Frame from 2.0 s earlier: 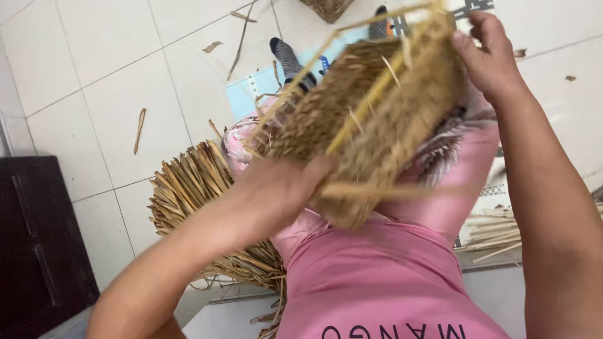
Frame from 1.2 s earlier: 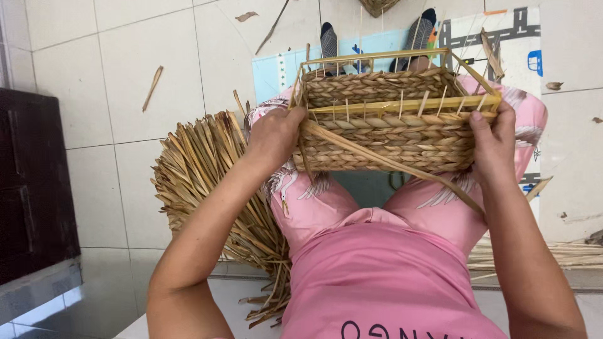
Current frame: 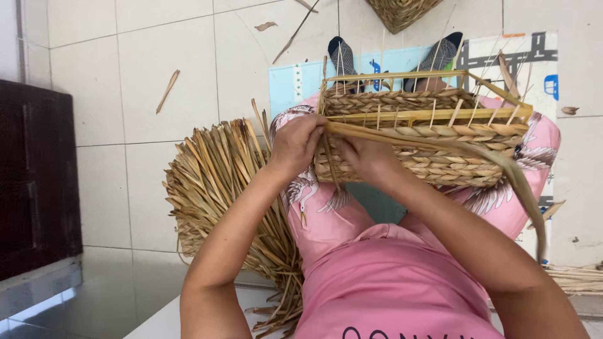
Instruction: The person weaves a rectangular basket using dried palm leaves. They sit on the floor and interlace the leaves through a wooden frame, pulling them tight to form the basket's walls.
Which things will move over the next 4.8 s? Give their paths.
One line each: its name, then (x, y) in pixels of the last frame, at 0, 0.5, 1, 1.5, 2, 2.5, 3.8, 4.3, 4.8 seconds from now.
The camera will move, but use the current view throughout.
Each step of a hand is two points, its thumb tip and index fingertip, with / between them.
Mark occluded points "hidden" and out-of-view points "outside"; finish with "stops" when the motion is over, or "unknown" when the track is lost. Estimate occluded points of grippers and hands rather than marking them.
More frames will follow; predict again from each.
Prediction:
rectangular woven basket: (419, 132) (428, 129) (432, 126) (433, 127) (429, 125) (420, 118) (414, 116) (414, 116) (427, 121)
long dried palm leaf strip: (443, 146) (465, 140) (431, 157) (385, 134) (399, 162) (415, 191) (422, 192) (422, 192) (425, 198)
long dried palm leaf strip: hidden hidden hidden hidden hidden hidden (305, 138) (450, 148) (492, 165)
short dried palm leaf end: (330, 158) (342, 165) (335, 165) (374, 107) hidden hidden hidden hidden hidden
left hand: (324, 127)/(325, 119) (344, 121)/(341, 118) (348, 123)/(355, 112) (350, 113)/(351, 113) (349, 120)/(349, 116) (353, 117)/(352, 115) (293, 135)/(297, 130) (356, 156)/(357, 148) (359, 132)/(358, 123)
right hand: (336, 142)/(336, 133) (380, 134)/(387, 128) (352, 179)/(334, 174) (379, 108)/(379, 105) (358, 135)/(359, 131) (387, 122)/(397, 121) (401, 160)/(397, 154) (480, 161)/(495, 140) (402, 148)/(403, 140)

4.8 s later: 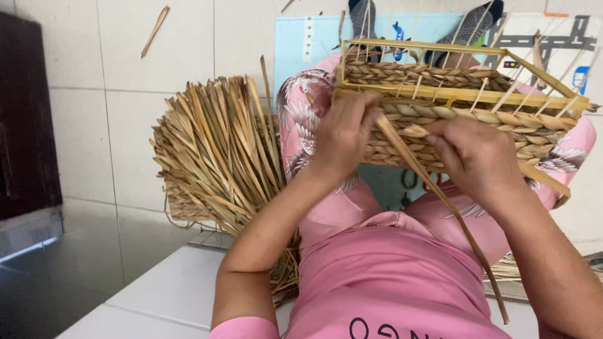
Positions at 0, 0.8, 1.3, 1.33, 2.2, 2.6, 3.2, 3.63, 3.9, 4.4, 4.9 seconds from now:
long dried palm leaf strip: (440, 195) (431, 203) (399, 143) (404, 134) (520, 139) (533, 155) (512, 143) (539, 143) (405, 127) (517, 186) (435, 186)
long dried palm leaf strip: (526, 169) (492, 150) (503, 157) (508, 162) (404, 131) (447, 188) (402, 131) (539, 115) (514, 110) (535, 116) (543, 162)
left hand: (380, 118)/(380, 108) (374, 97)/(372, 93) (383, 113)/(384, 106) (382, 114)/(382, 106) (392, 100)/(397, 94) (397, 97)/(396, 93) (398, 110)/(403, 103) (398, 103)/(406, 98) (401, 110)/(402, 101) (401, 110)/(410, 99) (412, 102)/(413, 97)
right hand: (426, 140)/(428, 132) (383, 108)/(397, 104) (407, 153)/(420, 147) (415, 144)/(428, 142) (412, 123)/(414, 117) (435, 125)/(440, 120) (407, 137)/(416, 131) (431, 119)/(435, 111) (424, 130)/(424, 115) (408, 130)/(409, 126) (441, 129)/(451, 125)

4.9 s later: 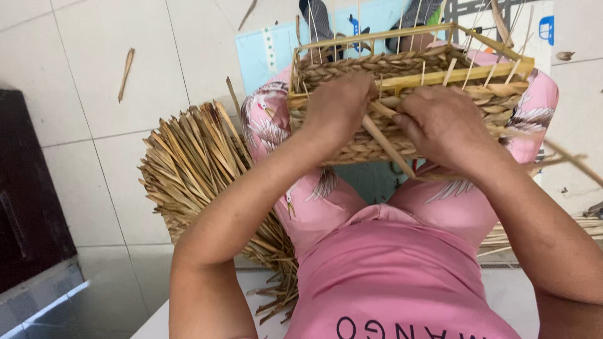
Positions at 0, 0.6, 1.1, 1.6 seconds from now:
long dried palm leaf strip: (410, 173) (526, 100) (452, 73) (442, 169)
long dried palm leaf strip: (504, 132) (512, 92) (518, 171) (520, 87)
left hand: (366, 97)/(365, 93) (376, 102)/(373, 92) (370, 102)/(369, 94) (376, 103)/(377, 98)
right hand: (400, 118)/(409, 112) (405, 97)/(415, 88) (383, 103)/(379, 96) (414, 106)/(417, 97)

